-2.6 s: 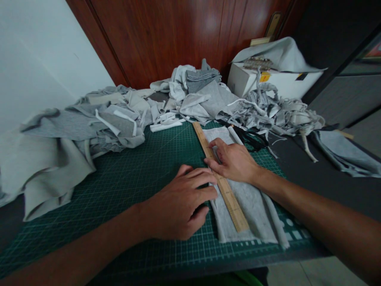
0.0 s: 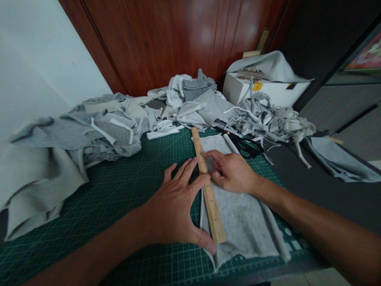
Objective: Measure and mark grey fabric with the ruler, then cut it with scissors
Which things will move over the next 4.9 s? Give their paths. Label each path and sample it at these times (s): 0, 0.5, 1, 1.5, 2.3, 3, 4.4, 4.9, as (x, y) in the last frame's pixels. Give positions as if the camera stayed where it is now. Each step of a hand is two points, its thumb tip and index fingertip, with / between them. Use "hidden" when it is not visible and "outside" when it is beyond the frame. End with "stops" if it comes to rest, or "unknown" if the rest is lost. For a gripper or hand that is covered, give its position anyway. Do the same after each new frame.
left hand: (215, 252)/(210, 177) (214, 252)/(214, 186) (217, 256)/(210, 178) (220, 258)/(213, 194) (211, 202)/(212, 192) (205, 180)/(204, 179) (202, 181)/(202, 175) (205, 181)/(203, 167)
right hand: (215, 172)/(204, 157) (209, 164)/(203, 150) (204, 168)/(201, 155) (208, 174)/(195, 168) (208, 166)/(204, 153) (207, 168)/(204, 156) (208, 166)/(208, 164) (208, 167)/(209, 166)

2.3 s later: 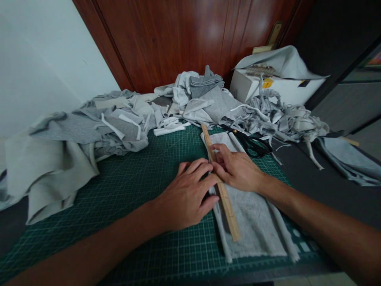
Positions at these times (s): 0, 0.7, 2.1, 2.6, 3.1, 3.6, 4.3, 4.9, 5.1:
wooden ruler: (218, 179) (218, 180) (219, 179) (219, 180) (218, 179) (212, 185) (213, 187) stops
left hand: (217, 198)/(218, 189) (211, 177)/(210, 176) (208, 178)/(208, 172) (211, 178)/(209, 164) (210, 159)/(214, 147) (221, 184)/(213, 156) (222, 185)/(215, 157) (222, 188)/(214, 161) (223, 187)/(215, 161)
right hand: (214, 163)/(211, 150) (213, 165)/(210, 153) (214, 163)/(214, 161) (214, 165)/(215, 164) (214, 167)/(212, 167) (221, 158)/(218, 153) (224, 158)/(222, 153) (225, 158)/(224, 153) (226, 158)/(225, 153)

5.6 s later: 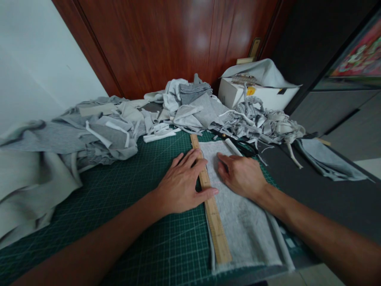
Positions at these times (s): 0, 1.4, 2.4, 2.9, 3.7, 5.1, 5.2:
wooden ruler: (207, 194) (206, 193) (208, 192) (216, 195) (220, 195) stops
grey fabric piece with curled edges: (236, 203) (236, 203) (236, 203) (241, 201) stops
left hand: (215, 192)/(208, 167) (215, 196)/(207, 159) (215, 213)/(209, 155) (204, 183)/(212, 169) (198, 181)/(217, 180) (199, 175)/(207, 157) (204, 175)/(207, 157)
right hand: (219, 164)/(218, 160) (212, 170)/(207, 162) (212, 169)/(210, 163) (210, 173)/(216, 170) (219, 166)/(210, 160) (212, 167)/(210, 158) (212, 168)/(211, 158)

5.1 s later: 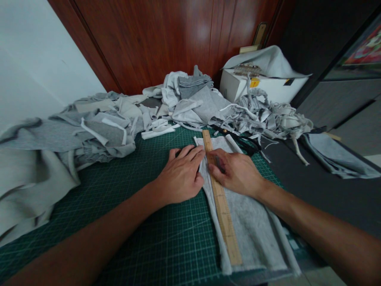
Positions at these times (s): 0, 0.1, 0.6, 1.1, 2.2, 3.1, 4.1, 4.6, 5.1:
wooden ruler: (218, 192) (219, 193) (219, 194) (219, 194) (218, 196) (214, 199) (208, 200) stops
left hand: (198, 173)/(206, 154) (203, 173)/(207, 154) (205, 176)/(201, 157) (206, 178)/(201, 155) (207, 182)/(202, 148) (212, 185)/(203, 153) (207, 182)/(202, 154) stops
right hand: (212, 165)/(210, 155) (212, 166)/(211, 155) (210, 169)/(211, 156) (209, 167)/(210, 155) (205, 172)/(209, 161) (208, 172)/(203, 159) (212, 168)/(208, 159) stops

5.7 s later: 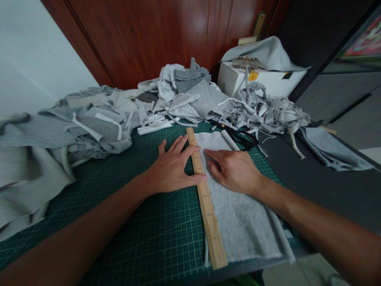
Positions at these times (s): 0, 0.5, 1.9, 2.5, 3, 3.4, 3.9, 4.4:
wooden ruler: (204, 192) (202, 191) (203, 184) (203, 184) (202, 190) stops
left hand: (203, 179)/(200, 151) (203, 179)/(199, 150) (204, 175)/(201, 148) (205, 176)/(200, 148) (203, 176)/(198, 144) (201, 174)/(199, 147) (199, 173)/(198, 147) (200, 173)/(196, 143)

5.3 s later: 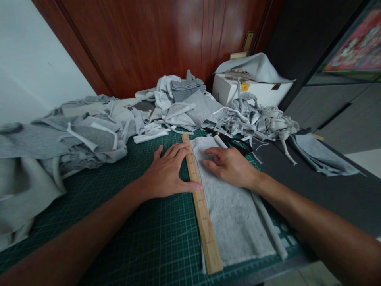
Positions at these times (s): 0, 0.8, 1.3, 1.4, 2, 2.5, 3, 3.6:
right hand: (205, 162)/(203, 156) (198, 132)/(197, 129) (194, 141)/(193, 140) (193, 143)/(194, 143) (199, 150)/(196, 150) (196, 149)/(194, 148) (192, 144)/(192, 143) (194, 143)/(192, 143)

